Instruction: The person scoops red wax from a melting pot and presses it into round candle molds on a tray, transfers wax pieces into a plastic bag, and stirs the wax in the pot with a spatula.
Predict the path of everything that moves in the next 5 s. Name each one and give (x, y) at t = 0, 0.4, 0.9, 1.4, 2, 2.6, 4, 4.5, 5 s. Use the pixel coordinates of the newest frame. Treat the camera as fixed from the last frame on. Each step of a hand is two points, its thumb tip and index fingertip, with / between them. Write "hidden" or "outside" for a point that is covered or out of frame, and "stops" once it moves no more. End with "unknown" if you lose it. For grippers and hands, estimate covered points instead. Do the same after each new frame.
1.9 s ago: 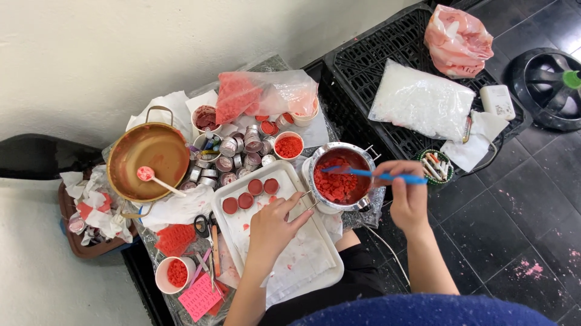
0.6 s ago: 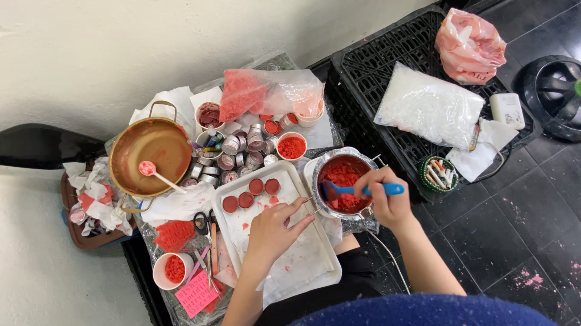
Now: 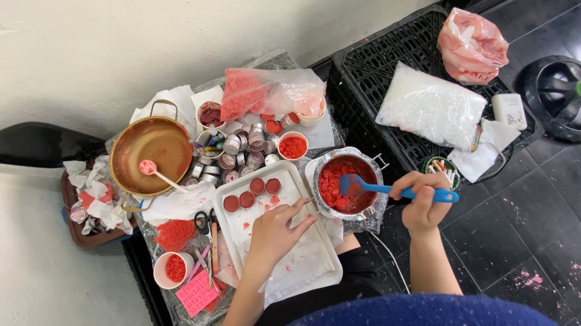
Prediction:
blue silicone spatula: (398, 190) (396, 186) (390, 206) (389, 198) (402, 194) (397, 198) (413, 201) (380, 196) (421, 197)
right hand: (420, 184)/(409, 185) (428, 176)/(419, 179) (402, 188)/(392, 197) (421, 186)/(400, 198) (417, 179)/(401, 198) (416, 178)/(399, 197) (448, 200)/(419, 198) (407, 194)/(389, 195) (455, 186)/(426, 198)

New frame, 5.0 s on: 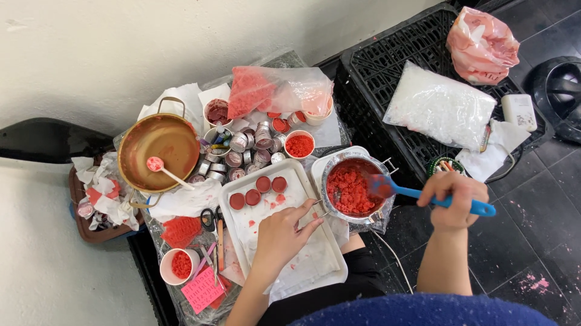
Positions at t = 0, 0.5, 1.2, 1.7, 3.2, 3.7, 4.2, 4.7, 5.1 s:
blue silicone spatula: (429, 197) (391, 198) (406, 201) (396, 190) (401, 185) stops
white paper cup of red wax pieces: (299, 145) (299, 145) (299, 145) (299, 145) (335, 149) (352, 152) (351, 158) (344, 155) (341, 152)
left hand: (321, 221)/(313, 201) (323, 221)/(315, 200) (321, 221)/(313, 199) (319, 218)/(303, 202) (328, 162)/(340, 137) (350, 166)/(365, 142) (343, 178)/(365, 145) (334, 173)/(363, 139) (334, 166)/(359, 136)
right hand: (465, 187)/(434, 199) (433, 188)/(409, 198) (431, 191)/(412, 201) (421, 175)/(410, 188) (368, 186)/(359, 166) (373, 178)/(365, 158) (372, 176)/(362, 154) (363, 175)/(351, 158) (363, 175)/(347, 160)

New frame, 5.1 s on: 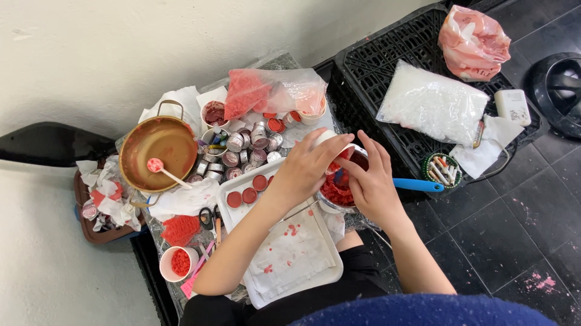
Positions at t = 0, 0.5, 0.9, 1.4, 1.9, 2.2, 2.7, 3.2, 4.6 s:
blue silicone spatula: (389, 182) (389, 182) (389, 182) (389, 182) (389, 182) (389, 182) (389, 182) (391, 176) (370, 176)
white paper cup of red wax pieces: (330, 151) (335, 153) (330, 150) (333, 155) (337, 155) (315, 148) (299, 140) stops
left hand: (326, 165)/(348, 136) (336, 169)/(358, 145) (328, 165)/(353, 142) (325, 176)/(348, 143) (327, 176)/(348, 141) (323, 164)/(297, 118) (308, 155)/(289, 116) (301, 166)/(291, 145) (317, 211)/(306, 193)
right hand: (354, 174)/(339, 159) (360, 177)/(349, 157) (366, 179)/(349, 163) (352, 176)/(351, 158) (355, 180)/(357, 172) (357, 185)/(357, 173) (372, 179)/(379, 179) (412, 172)/(411, 163) (379, 159)/(374, 170)

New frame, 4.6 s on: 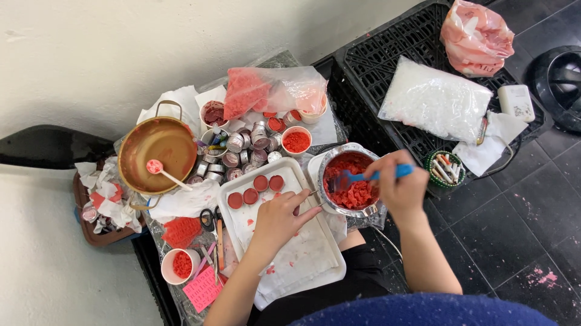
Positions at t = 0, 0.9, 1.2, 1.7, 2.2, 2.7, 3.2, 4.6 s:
blue silicone spatula: (373, 176) (402, 178) (382, 182) (393, 177) (405, 184) (393, 192) (389, 192) (368, 182)
right hand: (383, 159)/(377, 169) (427, 163)/(411, 172) (394, 166)/(398, 179) (388, 176)/(396, 172) (412, 151)/(406, 173) (441, 178)/(417, 186) (410, 181)/(393, 188) (365, 159)/(361, 177)

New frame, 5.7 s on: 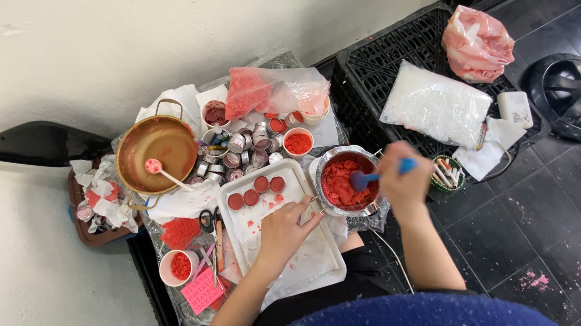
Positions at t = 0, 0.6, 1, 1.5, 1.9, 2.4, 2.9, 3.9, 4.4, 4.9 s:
blue silicone spatula: (383, 173) (395, 176) (406, 177) (403, 175) (416, 185) (399, 188) (402, 182) (403, 191) stops
steel melting pot with wire handle: (350, 181) (351, 182) (352, 183) (352, 182) (353, 182) (353, 183) (353, 181) (354, 163) (340, 136) (352, 165)
left hand: (321, 215)/(310, 197) (321, 216)/(310, 198) (321, 216)/(310, 197) (322, 215)/(310, 197) (323, 216)/(311, 197) (323, 216)/(312, 198) (321, 210)/(309, 190) (315, 176)/(309, 155) (302, 160)/(287, 142) (314, 181)/(300, 163)
right hand: (396, 143)/(386, 166) (402, 157)/(393, 172) (427, 157)/(408, 167) (413, 144)/(404, 164) (447, 165)/(428, 178) (425, 172)/(404, 181) (425, 164)/(412, 174) (376, 211)/(390, 200) (376, 210)/(388, 200) (374, 211)/(383, 206)

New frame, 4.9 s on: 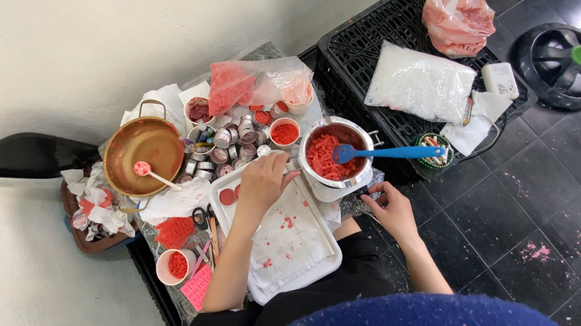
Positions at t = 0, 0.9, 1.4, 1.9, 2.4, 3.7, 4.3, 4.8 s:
steel melting pot with wire handle: (336, 153) (343, 159) (338, 165) stops
round candle mold filled with red wax: (240, 192) (240, 192) (240, 192) (240, 192) (240, 192) (247, 203) stops
left hand: (300, 173)/(285, 156) (302, 172)/(294, 142) (271, 226)/(262, 208) (261, 248)/(253, 239) (247, 217)/(230, 200) (250, 210)/(232, 201) stops
right hand: (364, 198)/(373, 193) (367, 199)/(374, 197) (304, 232)/(305, 227) (271, 240)/(272, 236) (254, 205)/(249, 192) (246, 199)/(247, 193) (249, 200)/(241, 193) (255, 205)/(251, 198)

